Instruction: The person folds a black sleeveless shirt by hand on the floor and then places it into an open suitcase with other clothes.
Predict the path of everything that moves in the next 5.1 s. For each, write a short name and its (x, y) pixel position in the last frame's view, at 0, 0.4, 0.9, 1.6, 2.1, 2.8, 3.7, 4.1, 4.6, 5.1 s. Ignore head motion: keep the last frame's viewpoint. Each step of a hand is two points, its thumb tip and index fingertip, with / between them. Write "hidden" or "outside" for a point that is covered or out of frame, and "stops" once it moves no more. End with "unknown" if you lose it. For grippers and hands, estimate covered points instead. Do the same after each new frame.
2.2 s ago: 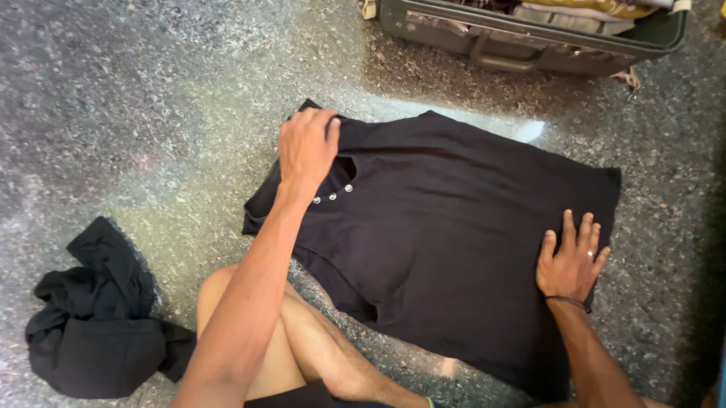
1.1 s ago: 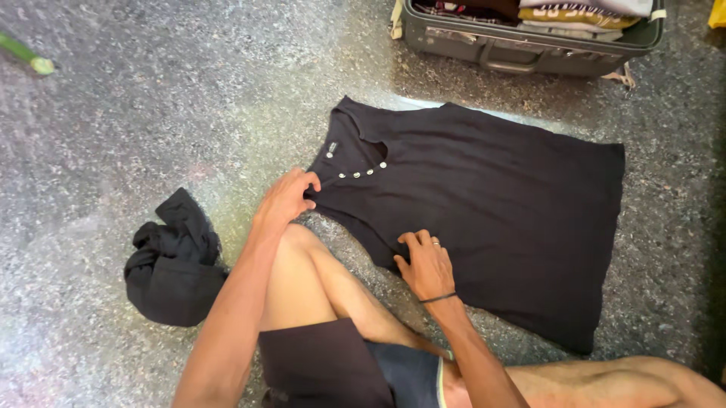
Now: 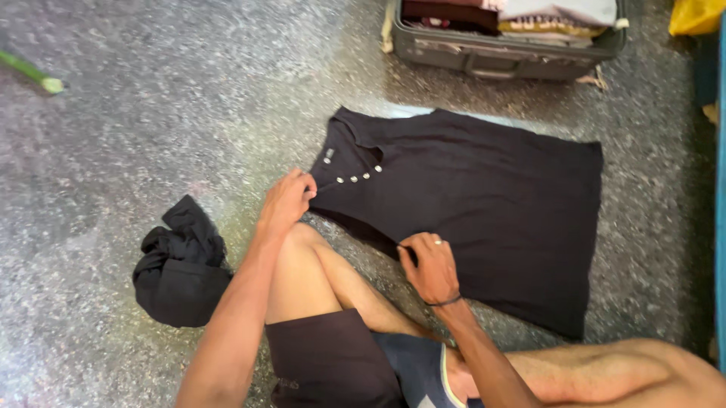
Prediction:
black sleeveless shirt with buttons: (465, 210) (467, 211) (465, 208) (459, 211) (455, 212) (454, 210) (455, 208) (446, 208) (460, 201) (460, 201)
left hand: (310, 195)/(310, 188) (323, 209)/(325, 196) (313, 201)/(318, 194) (299, 203)/(302, 195) (287, 209)/(287, 203) (346, 167)/(346, 160) (315, 197)/(306, 186) (323, 192)/(318, 188) (479, 202)/(475, 176) (488, 210)/(487, 221)
right hand: (401, 248)/(404, 245) (409, 239)/(414, 238) (412, 240)/(413, 240) (402, 263)/(401, 258) (402, 280)/(396, 273) (398, 281)/(398, 273) (445, 259)/(447, 250) (537, 307)/(540, 312) (531, 207)/(521, 201) (595, 174)/(591, 168)

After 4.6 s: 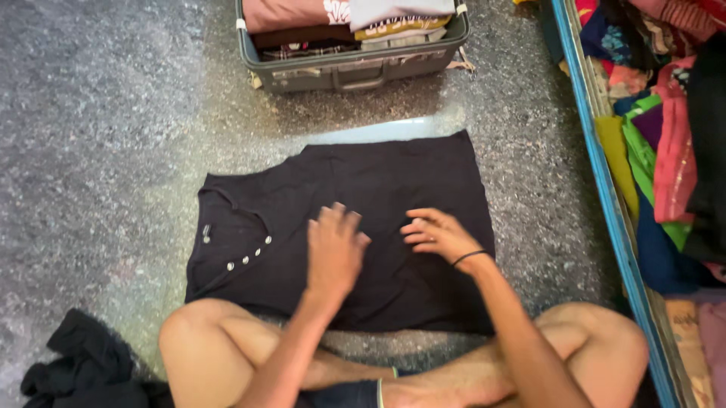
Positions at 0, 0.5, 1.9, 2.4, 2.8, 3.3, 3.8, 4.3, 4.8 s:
black sleeveless shirt with buttons: (346, 238) (346, 238) (366, 247) (367, 225) (367, 93) (373, 183) (369, 210) (372, 216) (372, 220)
left hand: (365, 237)/(353, 213) (372, 246)/(380, 252) (236, 191)/(231, 184) (230, 174)/(227, 167) (184, 86)/(174, 72) (239, 245)/(244, 240) (230, 280)/(234, 269) (289, 304)/(300, 274) (336, 316)/(344, 302)
right hand: (421, 222)/(414, 215) (469, 170)/(465, 164) (461, 163)/(467, 155) (468, 135)/(472, 127) (554, 25)/(565, 18) (516, 251)/(516, 241) (517, 294)/(514, 268) (522, 302)/(515, 286) (524, 307)/(525, 301)

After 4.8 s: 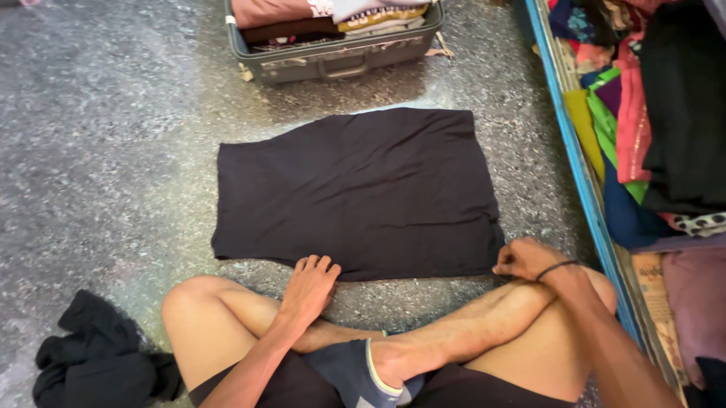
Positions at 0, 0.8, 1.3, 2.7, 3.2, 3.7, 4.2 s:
left hand: (328, 285)/(335, 272) (339, 288)/(346, 273) (346, 284)/(345, 276) (330, 213)/(319, 192) (331, 204)/(321, 190) (306, 162)/(297, 144) (305, 164)/(296, 145)
right hand: (500, 271)/(502, 266) (504, 214)/(510, 208) (468, 267)/(461, 262) (497, 213)/(502, 207) (473, 189)/(468, 185) (504, 167)/(493, 164) (476, 104)/(479, 105)

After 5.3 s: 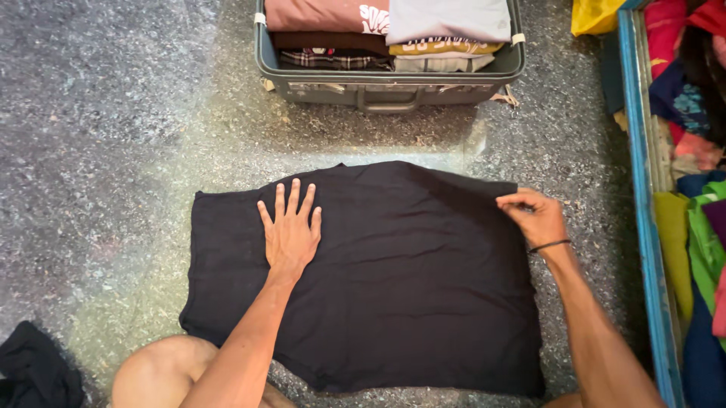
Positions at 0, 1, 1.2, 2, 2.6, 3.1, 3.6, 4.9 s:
black sleeveless shirt with buttons: (365, 278) (365, 289) (362, 290) (368, 287) (369, 275) (366, 271) (364, 259) (373, 249)
left hand: (317, 211)/(310, 185) (313, 208)/(306, 185) (319, 184)/(316, 175) (352, 177)/(341, 174) (345, 153)/(336, 157) (355, 161)/(351, 157) (344, 145)/(336, 143) (381, 176)/(379, 148)
right hand: (503, 205)/(499, 198) (489, 249)/(479, 252) (487, 247)/(479, 249) (488, 253)/(479, 254) (496, 170)/(495, 163) (497, 169)/(497, 163) (503, 167)/(504, 163) (483, 176)/(510, 152)

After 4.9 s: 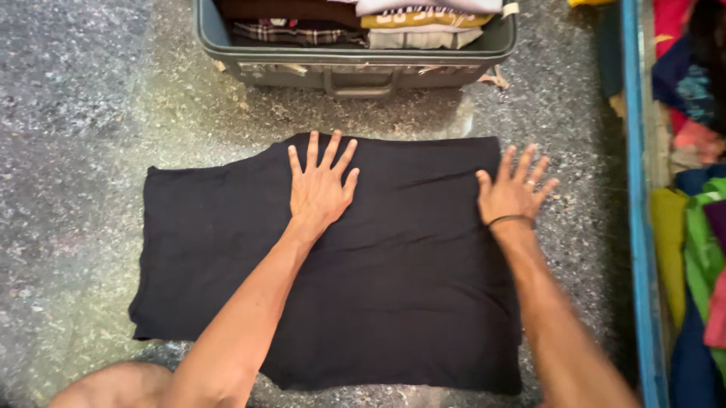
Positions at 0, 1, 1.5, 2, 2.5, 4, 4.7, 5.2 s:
black sleeveless shirt with buttons: (338, 261) (338, 261) (338, 261) (338, 261) (338, 261) (336, 289) (332, 291) (330, 268)
left hand: (356, 171)/(353, 139) (354, 163)/(348, 131) (358, 183)/(354, 156) (348, 274)/(342, 239) (344, 276)/(338, 240) outside/(285, 402) outside/(282, 405) (288, 332)/(291, 315)
right hand: (472, 170)/(503, 143) (392, 186)/(412, 153) (385, 228)/(405, 191) (439, 256)/(465, 223) (423, 302)/(449, 269) (493, 397)/(493, 383) (511, 375)/(509, 359) (507, 303)/(507, 291)

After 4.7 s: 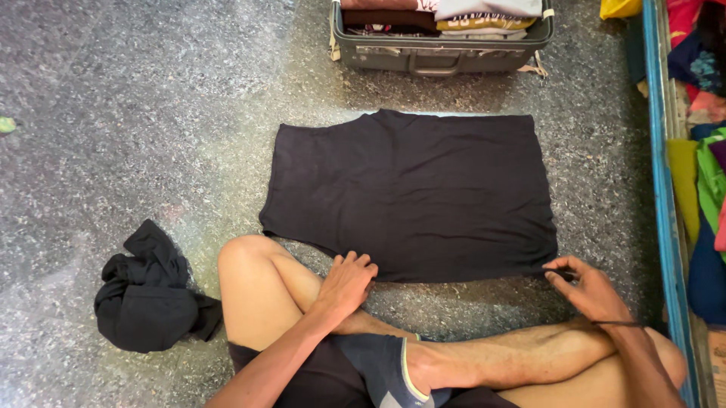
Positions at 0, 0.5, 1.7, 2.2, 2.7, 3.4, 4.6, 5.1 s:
black sleeveless shirt with buttons: (412, 196) (409, 183) (404, 179) (405, 183) (403, 180) (405, 175) (411, 183) (410, 187)
left hand: (366, 283)/(371, 275) (380, 219)/(381, 212) (376, 201)/(373, 197) (374, 200)/(371, 196) (375, 201)/(371, 197) (364, 168)/(360, 169) (376, 168)/(379, 161) (376, 181)/(381, 175)
right hand: (552, 277)/(550, 268) (547, 227)/(547, 222) (538, 215)/(548, 206) (536, 219)/(548, 215) (539, 217)/(548, 213) (542, 184)/(552, 178) (529, 176)/(525, 166) (529, 183)/(523, 174)

